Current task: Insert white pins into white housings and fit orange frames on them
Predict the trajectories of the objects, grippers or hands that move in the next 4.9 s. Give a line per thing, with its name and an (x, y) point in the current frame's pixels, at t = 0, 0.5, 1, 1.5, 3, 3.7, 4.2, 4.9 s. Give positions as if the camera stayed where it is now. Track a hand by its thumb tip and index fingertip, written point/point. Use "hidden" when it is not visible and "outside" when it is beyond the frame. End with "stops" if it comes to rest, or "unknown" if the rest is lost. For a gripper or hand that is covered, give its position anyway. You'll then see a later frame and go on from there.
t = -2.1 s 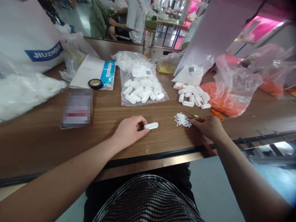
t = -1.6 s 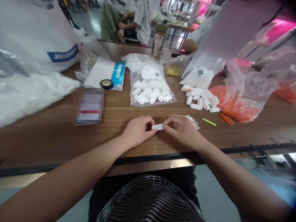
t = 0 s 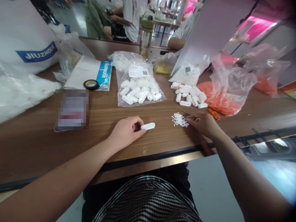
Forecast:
small white pin: hidden hidden (182, 117) (147, 124) (149, 125) (149, 125) (150, 125) (148, 122)
right hand: (187, 119)/(186, 120) (192, 121)/(191, 121) (182, 117)/(183, 120) (148, 123)/(149, 126) (150, 125)/(148, 127) (151, 125)/(148, 127) (152, 124)/(152, 126) (150, 122)/(150, 124)

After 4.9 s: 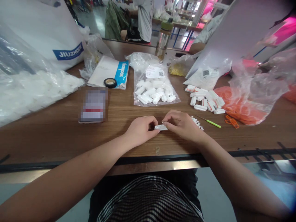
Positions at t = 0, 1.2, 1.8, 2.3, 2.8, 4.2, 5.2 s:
small white pin: (163, 123) (162, 126) (171, 117) (167, 121) (166, 122) (162, 127) hidden
right hand: (165, 123)/(165, 125) (163, 126)/(162, 128) (172, 117)/(172, 119) (169, 120)/(168, 121) (166, 121)/(167, 123) (164, 127)/(160, 127) (203, 128)/(202, 129)

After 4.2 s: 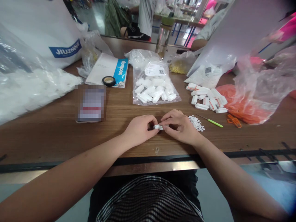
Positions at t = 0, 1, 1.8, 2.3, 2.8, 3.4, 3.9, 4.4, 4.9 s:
small white pin: hidden hidden (203, 124) (162, 124) (164, 125) hidden hidden hidden hidden
small white pin: hidden hidden hidden hidden hidden hidden hidden (205, 128) (175, 125)
right hand: (163, 127)/(159, 127) (204, 127)/(203, 128) (203, 124)/(204, 126) (164, 124)/(165, 126) (165, 124)/(163, 126) (172, 126)/(166, 126) (206, 129)/(203, 130) (207, 129)/(205, 130) (179, 124)/(178, 127)

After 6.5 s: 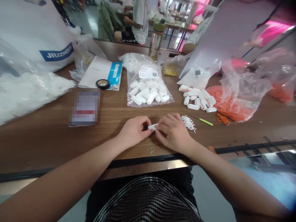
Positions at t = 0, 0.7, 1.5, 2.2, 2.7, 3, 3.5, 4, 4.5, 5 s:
small white pin: hidden hidden (196, 129) (157, 124) (157, 127) hidden hidden hidden hidden hidden
small white pin: hidden hidden hidden hidden hidden hidden hidden hidden (198, 128) (159, 125)
right hand: (156, 129)/(158, 132) (197, 129)/(196, 131) (198, 129)/(198, 132) (159, 124)/(159, 127) (160, 127)/(157, 128) (159, 130)/(156, 130) (197, 129)/(195, 129) (201, 129)/(199, 129) (200, 128)/(199, 130) (160, 125)/(160, 127)

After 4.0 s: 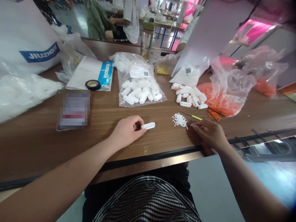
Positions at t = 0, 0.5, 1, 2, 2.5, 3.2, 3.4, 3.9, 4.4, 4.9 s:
small white pin: hidden (191, 125) (151, 124) hidden hidden hidden hidden hidden hidden hidden
small white pin: hidden hidden hidden hidden hidden hidden hidden hidden (178, 112) (152, 124)
right hand: (194, 125)/(192, 126) (192, 125)/(192, 126) (152, 124)/(153, 126) (150, 129)/(150, 130) (181, 113)/(181, 115) (181, 111)/(180, 112) (180, 112)/(181, 114) (182, 112)/(181, 113) (180, 113)/(180, 114) (154, 124)/(155, 126)

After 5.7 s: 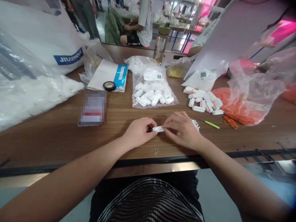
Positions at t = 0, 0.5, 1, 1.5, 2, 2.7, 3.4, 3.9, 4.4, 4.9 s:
small white pin: hidden hidden hidden (184, 115) (163, 126) hidden hidden hidden hidden hidden
small white pin: hidden hidden hidden hidden hidden hidden hidden (193, 118) (162, 127) (162, 127)
right hand: (166, 128)/(163, 130) (188, 114)/(187, 117) (189, 117)/(191, 120) (184, 116)/(186, 118) (165, 126)/(166, 128) (164, 130)/(165, 133) (197, 121)/(196, 121) (192, 119)/(193, 121) (164, 127)/(165, 129) (166, 131)/(163, 132)

